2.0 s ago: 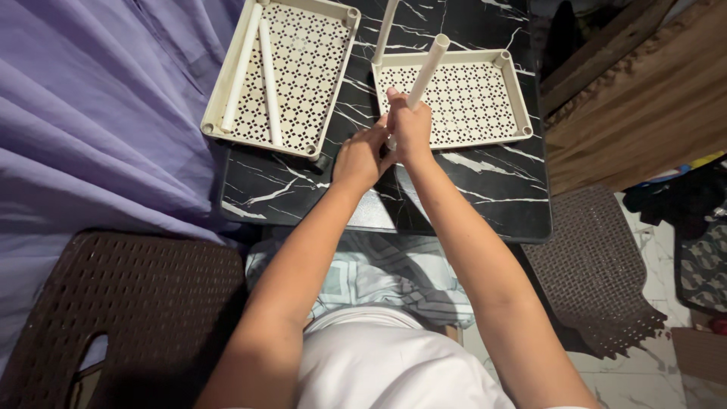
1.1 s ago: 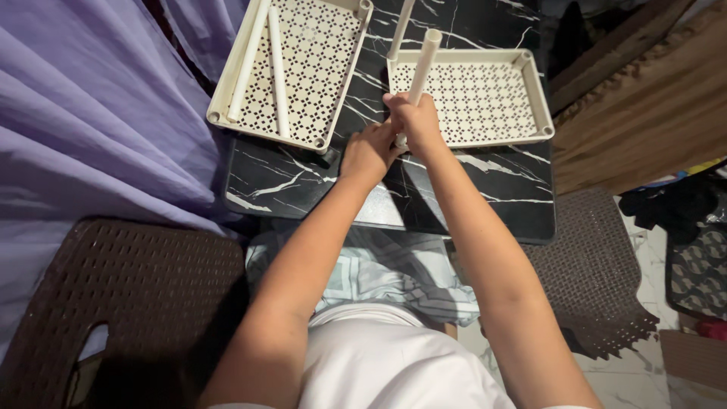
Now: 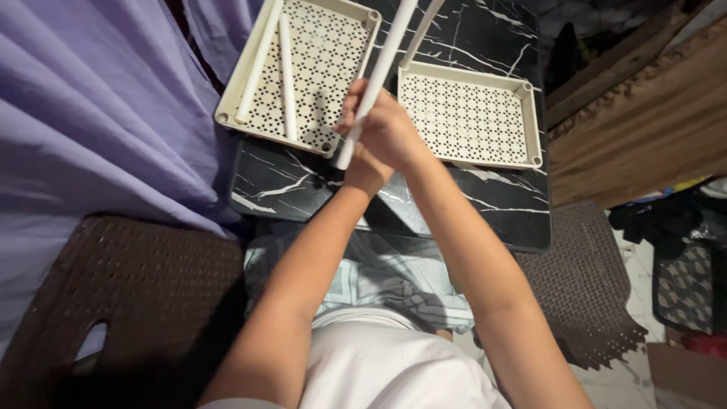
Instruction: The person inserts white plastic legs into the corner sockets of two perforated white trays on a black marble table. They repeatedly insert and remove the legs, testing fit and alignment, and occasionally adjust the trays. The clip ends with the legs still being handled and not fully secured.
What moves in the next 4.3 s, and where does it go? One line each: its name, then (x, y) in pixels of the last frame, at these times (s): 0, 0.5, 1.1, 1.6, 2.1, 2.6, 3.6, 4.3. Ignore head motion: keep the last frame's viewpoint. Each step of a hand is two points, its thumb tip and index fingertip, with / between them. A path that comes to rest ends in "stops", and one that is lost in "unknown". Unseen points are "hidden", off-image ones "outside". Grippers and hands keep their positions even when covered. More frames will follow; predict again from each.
white plastic leg tube: (376, 82) (316, 100) (310, 97) (298, 91) stops
left hand: (402, 136)/(388, 108) (403, 154)/(404, 131) (402, 155)/(404, 132) (401, 154)/(401, 129) (391, 148)/(387, 145) (394, 151)/(390, 152) (407, 156)/(406, 132) (404, 155)/(397, 145)
right hand: (362, 116)/(351, 87) (312, 119)/(309, 96) (306, 124)/(313, 98) (338, 132)/(332, 113) (381, 120)/(378, 109) (383, 124)/(380, 114) (430, 116)/(435, 101) (399, 132)/(405, 112)

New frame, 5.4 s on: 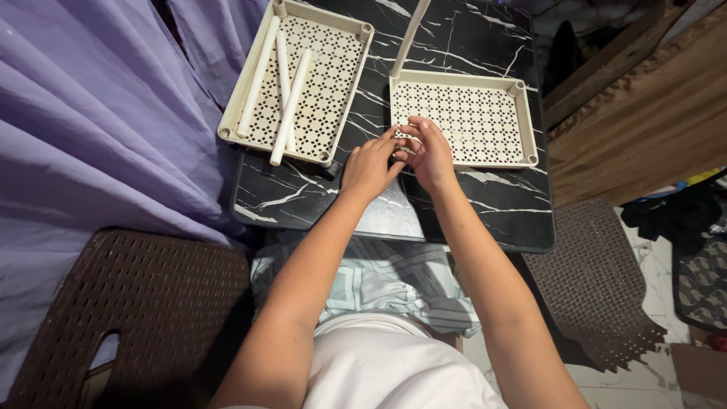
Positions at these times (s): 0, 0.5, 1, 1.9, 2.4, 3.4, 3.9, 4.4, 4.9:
right hand: (426, 123)/(411, 120) (409, 124)/(404, 119) (411, 125)/(407, 122) (412, 125)/(407, 122) (412, 125)/(407, 121) (413, 124)/(408, 119) (416, 124)/(411, 120) stops

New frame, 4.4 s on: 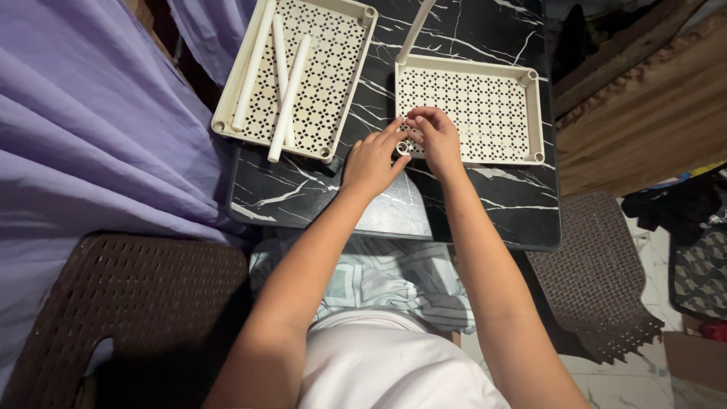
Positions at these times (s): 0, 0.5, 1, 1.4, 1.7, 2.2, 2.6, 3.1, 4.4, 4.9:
white perforated plastic tray: (468, 111) (468, 111) (465, 115) (462, 115) (461, 114) (455, 113) (462, 113) (486, 84) (452, 118) (448, 113)
left hand: (407, 160)/(403, 136) (407, 161)/(402, 139) (405, 160)/(400, 141) (405, 161)/(399, 141) (403, 161)/(398, 143) (398, 151)/(393, 135) (399, 151)/(394, 135) (393, 153)/(397, 144) (399, 164)/(400, 155) (335, 131)/(318, 94)
right hand: (420, 119)/(415, 113) (425, 118)/(420, 111) (499, 136)/(509, 122) (492, 147)/(493, 141) (491, 146)/(491, 140) (513, 144)/(543, 130) (533, 146)/(543, 137) (543, 124)/(565, 103) (449, 151)/(466, 125) (418, 153)/(418, 140)

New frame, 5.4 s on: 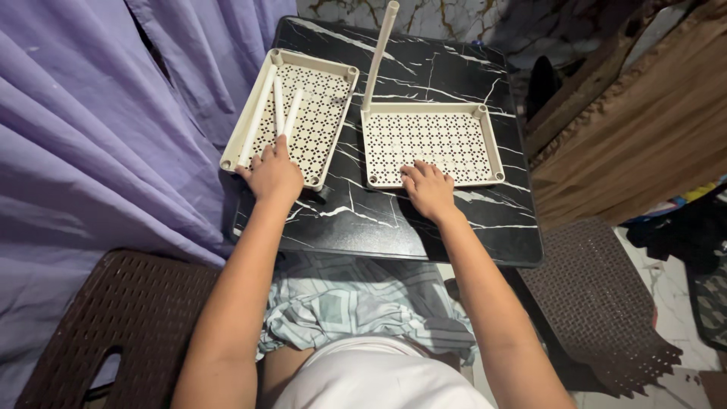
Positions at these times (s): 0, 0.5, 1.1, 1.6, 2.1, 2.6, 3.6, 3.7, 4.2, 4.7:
white plastic leg tube: (285, 134) (287, 118) (356, 83) (381, 117) (387, 120) (382, 119) (389, 133) (391, 133) (402, 118) (408, 118)
left hand: (292, 164)/(279, 136) (287, 151)/(275, 124) (359, 132)/(355, 117) (383, 148)/(373, 136) (379, 153)/(378, 136) (380, 146)/(377, 137) (385, 157)/(382, 153) (386, 158)/(381, 153) (431, 112)/(416, 107) (440, 101)/(432, 112)

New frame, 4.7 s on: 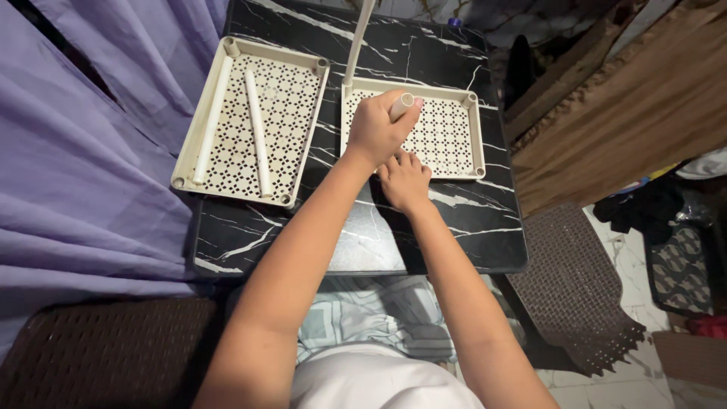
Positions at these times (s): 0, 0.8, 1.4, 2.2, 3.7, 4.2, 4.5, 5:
white perforated plastic tray: (412, 130) (413, 130) (416, 140) (410, 138) (424, 150) (427, 178) (427, 179) (415, 169)
white plastic leg tube: (386, 123) (378, 118) (382, 111) (374, 118) (350, 104) (364, 72) (383, 58) (392, 39)
left hand: (421, 101)/(412, 112) (409, 95)/(405, 102) (412, 97)/(407, 98) (408, 105)/(400, 114) (306, 146)/(306, 128) (287, 152)/(285, 143) (284, 159)/(280, 136) (287, 166)/(280, 135)
right hand: (382, 167)/(387, 155) (375, 164)/(383, 149) (394, 131)/(406, 65) (386, 48)/(377, 78) (375, 174)/(361, 162) (362, 161)/(366, 151) (383, 157)/(375, 137) (378, 181)/(385, 149)

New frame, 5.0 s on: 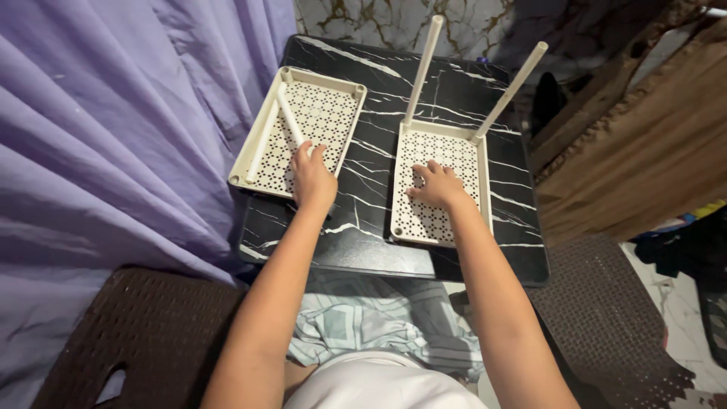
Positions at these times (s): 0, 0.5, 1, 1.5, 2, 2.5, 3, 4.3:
white perforated plastic tray: (442, 184) (428, 165) (426, 154) stops
white plastic leg tube: (423, 72) (419, 53) (422, 43) stops
white plastic leg tube: (299, 139) (297, 136) (298, 132) (314, 124) (341, 96) (361, 153) (390, 163) (386, 160)
left hand: (328, 174)/(325, 148) (323, 170)/(324, 147) (322, 172)/(325, 147) (319, 166)/(305, 139) (344, 167)/(341, 146) (373, 173)/(371, 167) (385, 174)/(384, 164) (382, 182)/(375, 175)
right hand: (407, 193)/(415, 166) (396, 171)/(407, 146) (396, 158)/(408, 137) (394, 156)/(409, 135) (388, 159)/(408, 135) stops

